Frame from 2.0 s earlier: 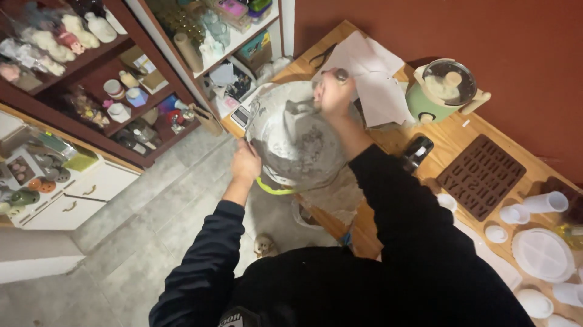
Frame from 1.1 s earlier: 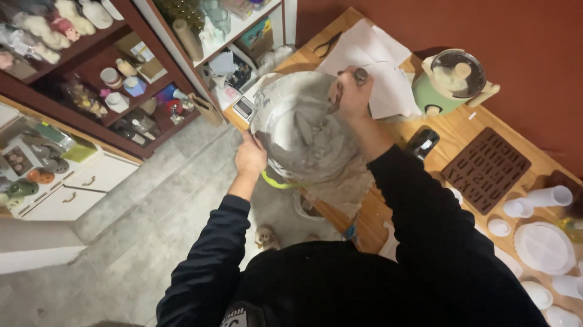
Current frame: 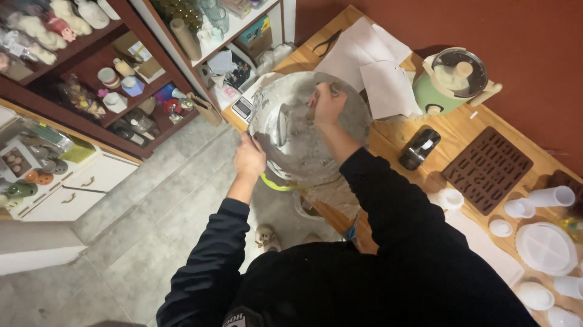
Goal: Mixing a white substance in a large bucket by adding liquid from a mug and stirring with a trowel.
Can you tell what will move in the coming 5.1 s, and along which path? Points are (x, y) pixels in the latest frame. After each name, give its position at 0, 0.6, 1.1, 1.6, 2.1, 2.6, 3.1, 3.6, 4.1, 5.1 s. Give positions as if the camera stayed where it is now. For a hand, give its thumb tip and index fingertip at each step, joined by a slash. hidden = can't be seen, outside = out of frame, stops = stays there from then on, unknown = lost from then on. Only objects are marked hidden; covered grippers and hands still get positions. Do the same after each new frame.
metal trowel: (308, 111) (331, 120) (303, 96) (314, 132) (330, 102) (311, 112) (303, 109) (308, 109) (305, 119) (316, 115)
left hand: (255, 138)/(247, 136) (256, 140)/(248, 134) (255, 139)/(248, 136) (254, 140)/(247, 136) (255, 136)/(250, 127) (273, 83)/(273, 70) (308, 78)/(310, 81) (308, 74)/(309, 81) (307, 71)/(308, 79) (304, 71)/(309, 76)
right hand: (322, 83)/(321, 95) (339, 90)/(340, 102) (312, 82)/(315, 80) (314, 126)/(315, 131) (333, 92)/(332, 96) (311, 111)/(309, 112) (304, 107)/(298, 112) (322, 106)/(314, 109) (313, 121)/(303, 123) (326, 116)/(315, 119)

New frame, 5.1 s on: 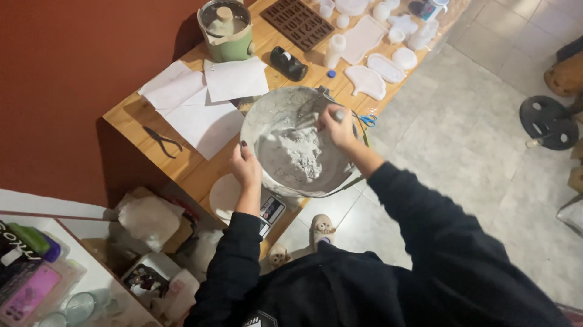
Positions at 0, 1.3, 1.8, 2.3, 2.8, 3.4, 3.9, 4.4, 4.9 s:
metal trowel: (317, 122) (319, 141) (294, 136) (317, 108) (298, 155) (283, 106) (328, 129) (340, 137) (310, 157)
right hand: (322, 112)/(322, 122) (323, 135)/(324, 140) (298, 139)/(302, 144) (322, 96)/(323, 106) (293, 150)/(295, 158) (293, 104)/(290, 106) (330, 123)/(331, 131) (356, 119)/(355, 122) (310, 142)/(312, 150)

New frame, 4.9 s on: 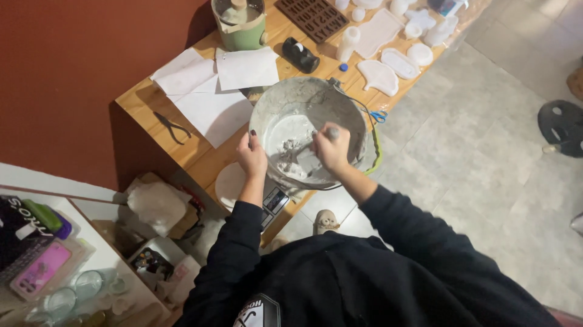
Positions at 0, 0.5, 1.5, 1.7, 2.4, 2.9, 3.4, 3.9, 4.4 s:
metal trowel: (316, 149) (311, 115) (322, 142) (344, 134) (328, 145) (311, 95) (347, 137) (297, 119) (333, 109)
right hand: (318, 134)/(319, 142) (315, 91)/(315, 100) (325, 145)/(325, 144) (351, 133)/(350, 135) (332, 141)/(334, 141) (316, 91)/(315, 93) (351, 134)/(354, 140) (303, 114)/(303, 115) (333, 100)/(331, 104)

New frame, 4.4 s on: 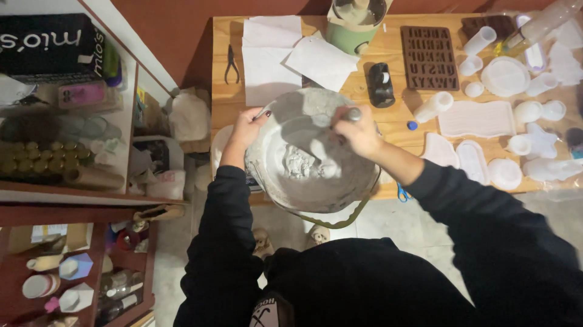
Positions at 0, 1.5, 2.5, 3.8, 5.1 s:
large gray bucket with green handle: (312, 151) (310, 149) (308, 149) (300, 140) (301, 143)
metal trowel: (332, 136) (328, 131) (285, 143) (303, 135) (302, 112)
left hand: (269, 114)/(270, 112) (267, 110)/(268, 110) (264, 113)/(265, 110) (254, 107)/(258, 101) (255, 106)/(259, 101)
right hand: (337, 128)/(335, 131) (336, 122)/(332, 124) (289, 139)/(288, 135) (301, 138)/(303, 140) (300, 118)/(304, 110)

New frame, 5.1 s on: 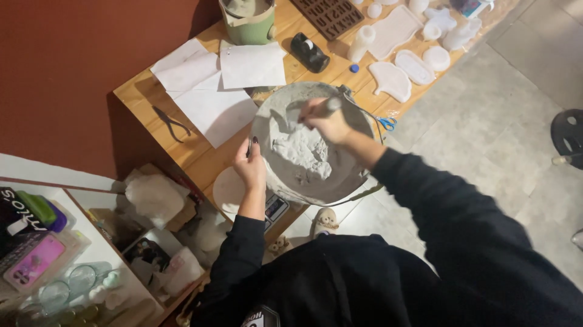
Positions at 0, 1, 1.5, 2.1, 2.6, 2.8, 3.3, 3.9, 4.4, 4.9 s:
large gray bucket with green handle: (314, 144) (313, 142) (314, 141) (315, 141) (316, 141) (316, 142) (328, 135) stops
metal trowel: (306, 116) (289, 162) (288, 112) (316, 128) (289, 164) (316, 153) (317, 146) (297, 149) (297, 146) (304, 144)
left hand: (254, 139)/(251, 132) (252, 138)/(250, 133) (252, 137)/(254, 135) (250, 136)/(253, 136) (252, 135)/(256, 135) (254, 135)/(254, 132) (318, 139)/(322, 130) (285, 167)/(281, 164) (302, 161)/(300, 161) (294, 155)/(290, 155)
right hand: (308, 123)/(306, 114) (295, 167)/(292, 165) (285, 111)/(288, 111) (317, 129)/(316, 130) (288, 172)/(291, 170) (320, 159)/(317, 159) (363, 124)/(352, 113) (373, 121)/(373, 105) stops

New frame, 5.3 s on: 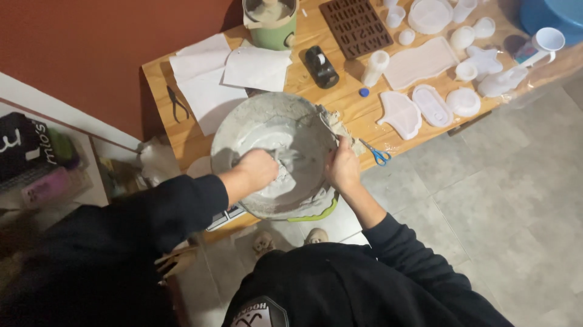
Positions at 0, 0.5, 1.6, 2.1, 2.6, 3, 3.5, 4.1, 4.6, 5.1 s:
metal trowel: (276, 161) (261, 149) (274, 149) (240, 135) (273, 163) (252, 142) (258, 159) (262, 168) (253, 135) (280, 138)
left hand: (264, 170)/(261, 170) (250, 163)/(247, 162) (261, 167)/(259, 165) (236, 147)/(236, 148) (266, 178)/(263, 179) (238, 158)/(234, 159) (242, 176)/(243, 175) (249, 184)/(247, 186) (241, 153)/(241, 152) (223, 138)/(212, 123)
right hand: (333, 150)/(340, 135) (334, 151)/(340, 136) (334, 152)/(341, 136) (338, 153)/(343, 138) (336, 150)/(342, 135) (338, 150)/(344, 135) (338, 150)/(345, 135) (340, 151)/(345, 136) (338, 153)/(347, 134) (281, 132)/(281, 133)

